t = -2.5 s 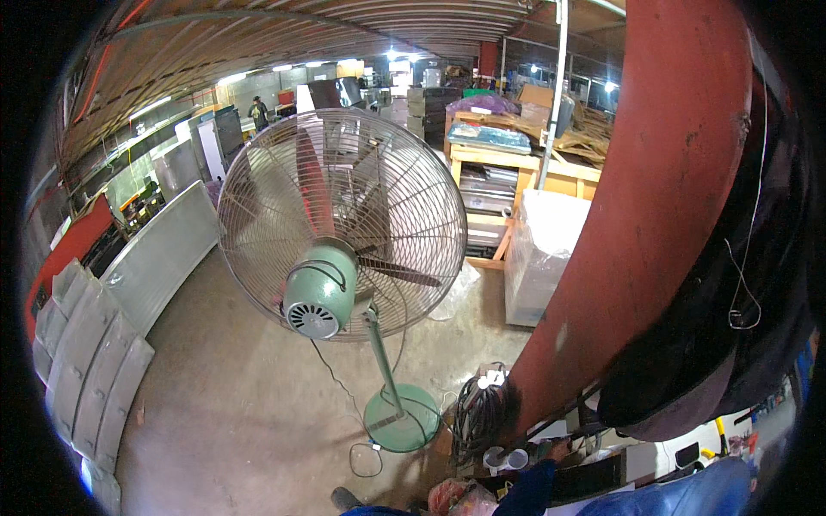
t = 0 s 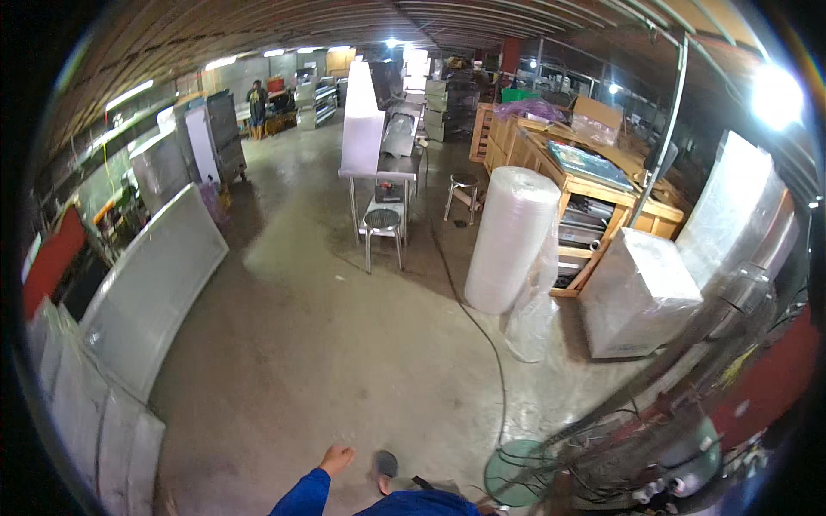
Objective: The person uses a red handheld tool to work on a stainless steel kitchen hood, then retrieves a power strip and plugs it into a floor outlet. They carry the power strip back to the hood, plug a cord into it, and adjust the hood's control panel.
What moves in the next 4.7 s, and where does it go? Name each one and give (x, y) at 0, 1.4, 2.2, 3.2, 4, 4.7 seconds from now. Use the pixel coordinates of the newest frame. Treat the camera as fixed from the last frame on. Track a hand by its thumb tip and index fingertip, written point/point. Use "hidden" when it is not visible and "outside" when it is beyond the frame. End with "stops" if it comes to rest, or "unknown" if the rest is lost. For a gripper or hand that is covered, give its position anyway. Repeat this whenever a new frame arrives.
left hand: (354, 451)/(352, 459) (404, 103)/(404, 103) (368, 60)/(365, 60) (370, 59)/(365, 60) (371, 58)/(366, 57) (374, 57)/(371, 56)
right hand: (469, 505)/(474, 506) (462, 207)/(463, 211) (411, 82)/(408, 80) (374, 59)/(370, 58) stops

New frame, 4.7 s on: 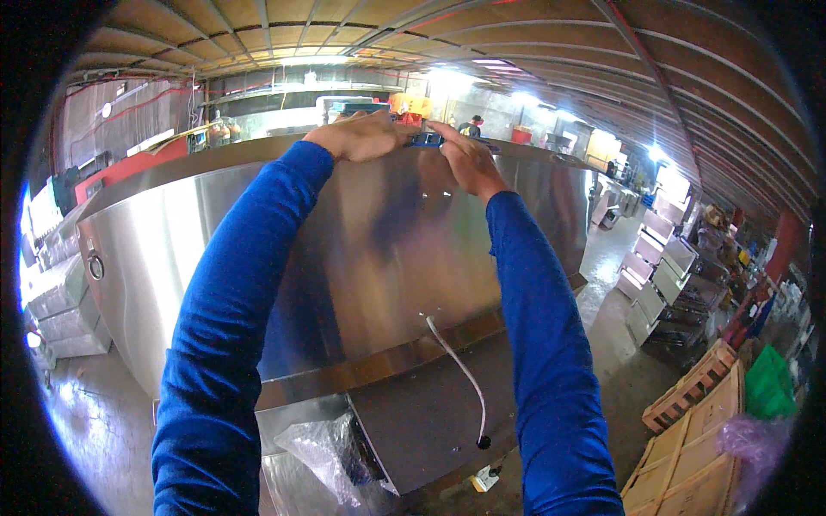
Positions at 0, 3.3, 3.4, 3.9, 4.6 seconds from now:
left hand: (400, 134)/(419, 130) outside outside outside outside

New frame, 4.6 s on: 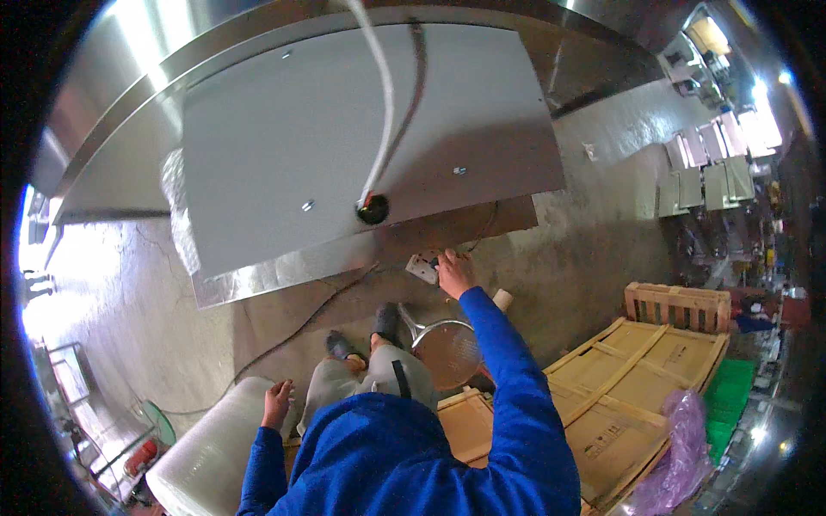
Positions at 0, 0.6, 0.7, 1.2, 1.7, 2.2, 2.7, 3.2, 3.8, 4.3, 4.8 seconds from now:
white power strip with black cable: (422, 268) (450, 307) (450, 307) (450, 307) (450, 307) (448, 286) (275, 346) hidden hidden (499, 149) (503, 188)
black plug with cord: (436, 262) (468, 286) (468, 285) (470, 248) stops
left hand: (287, 382)/(292, 384) (307, 399)/(312, 401) (308, 395)/(310, 396) (349, 339)/(345, 337) (398, 290)/(400, 282) (354, 322)/(348, 317) (306, 409)/(297, 400) (286, 373)/(275, 363) (374, 315)/(373, 304) (407, 341)/(399, 315) (478, 321)/(470, 319)
right hand: (438, 267)/(442, 260) (471, 289)/(472, 279) (476, 293)/(475, 278) (426, 344)/(451, 337) (416, 361)/(438, 356) (417, 352)/(438, 346) (349, 363)/(347, 356) (426, 377)/(429, 382) (554, 213)/(555, 210) (478, 292)/(477, 284) (518, 281)/(525, 252)

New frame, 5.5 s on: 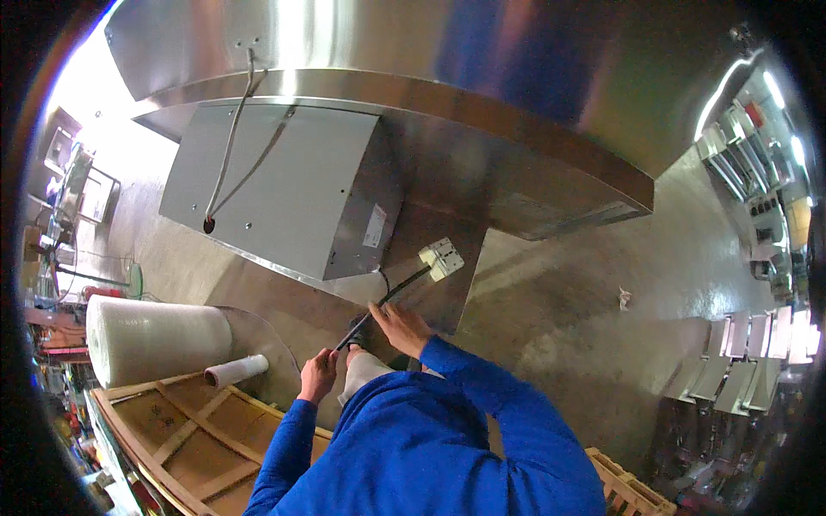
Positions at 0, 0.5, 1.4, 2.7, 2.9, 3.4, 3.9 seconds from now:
white power strip with black cable: (441, 258) (447, 259) (446, 268) (447, 267) (446, 267) (444, 271) (431, 278)
black plug with cord: (390, 315) (390, 315) (349, 337) (498, 225) (503, 228) (463, 281) (460, 261)
left hand: (337, 354)/(333, 358) (336, 355)/(331, 360) (352, 365)/(347, 367) (345, 352)/(344, 354) (346, 354)/(343, 357) (343, 360)/(339, 364) (331, 366)/(328, 370)
right hand: (387, 327)/(383, 311) (379, 352)/(391, 353) (363, 351)/(361, 343) (502, 234)/(499, 230) (504, 236)/(500, 232) (476, 282)/(460, 273) (461, 265)/(455, 258)

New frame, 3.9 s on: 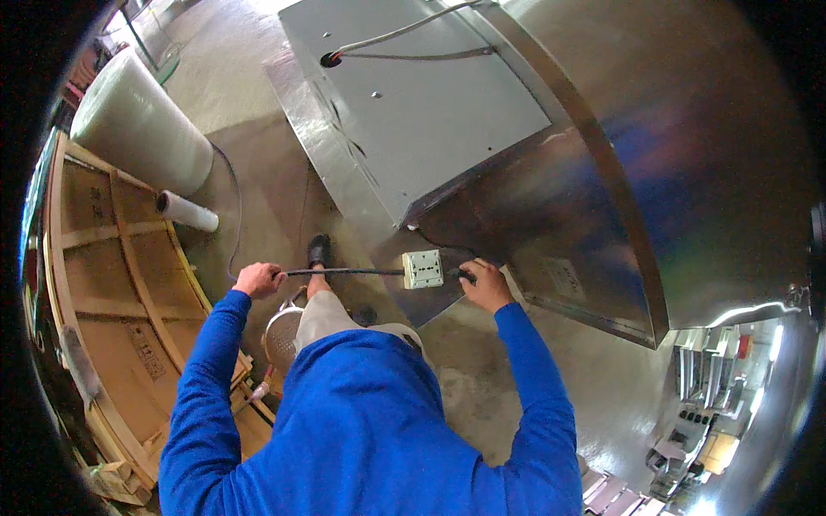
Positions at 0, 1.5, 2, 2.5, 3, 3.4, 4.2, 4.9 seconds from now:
white power strip with black cable: (422, 268) (421, 275) (420, 267) (430, 262) (463, 252) (452, 265) (435, 274) (473, 260)
black plug with cord: (462, 273) (438, 273) (435, 265) (450, 258) (480, 248) (469, 261) (451, 274) (496, 277)
left hand: (283, 275)/(276, 276) (286, 276)/(280, 276) (287, 267)/(284, 266) (301, 254)/(297, 254) (338, 257)/(332, 252) (350, 273)/(352, 257) (352, 283)/(355, 268) (363, 223)/(367, 204)
right hand: (463, 278)/(463, 268) (444, 281)/(440, 273) (439, 271)/(439, 267) (456, 265)/(455, 261) (483, 254)/(481, 242) (478, 270)/(478, 264) (453, 280)/(455, 268) (497, 288)/(506, 276)

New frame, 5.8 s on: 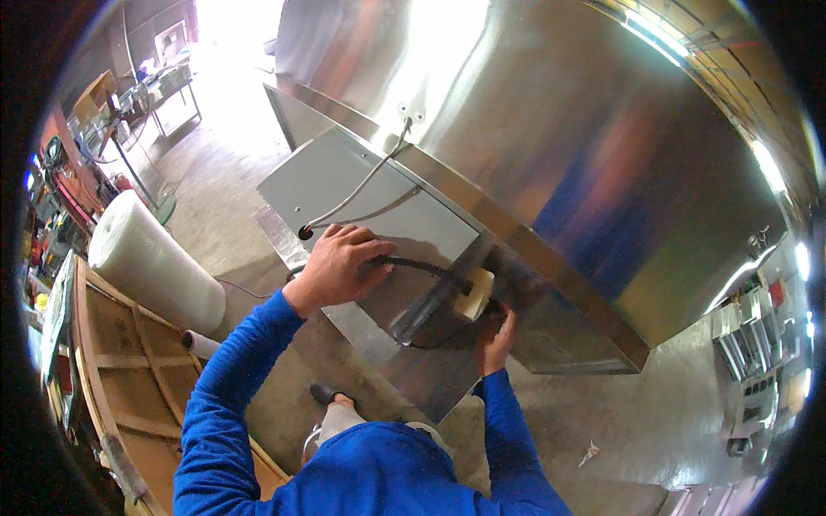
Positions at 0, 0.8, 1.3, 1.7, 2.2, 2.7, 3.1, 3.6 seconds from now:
white power strip with black cable: (474, 294) (465, 379) (441, 395) (423, 401) (398, 396) (360, 386) (362, 372) (388, 380)
black plug with cord: (493, 307) (479, 375) (454, 391) (433, 400) (408, 395) (353, 376) (353, 360) (395, 377)
left hand: (384, 271)/(391, 250) (397, 388)/(397, 382) (371, 414)/(370, 409) (348, 423)/(346, 421) (382, 403)/(384, 380) (352, 389)/(351, 382) (348, 380)/(347, 377) (356, 379)/(355, 375)
right hand: (491, 319)/(500, 305) (490, 381)/(483, 372) (463, 396)/(458, 389) (436, 407)/(438, 399) (409, 397)/(410, 393) (352, 373)/(358, 369) (347, 348)/(358, 348) (345, 319)/(352, 319)

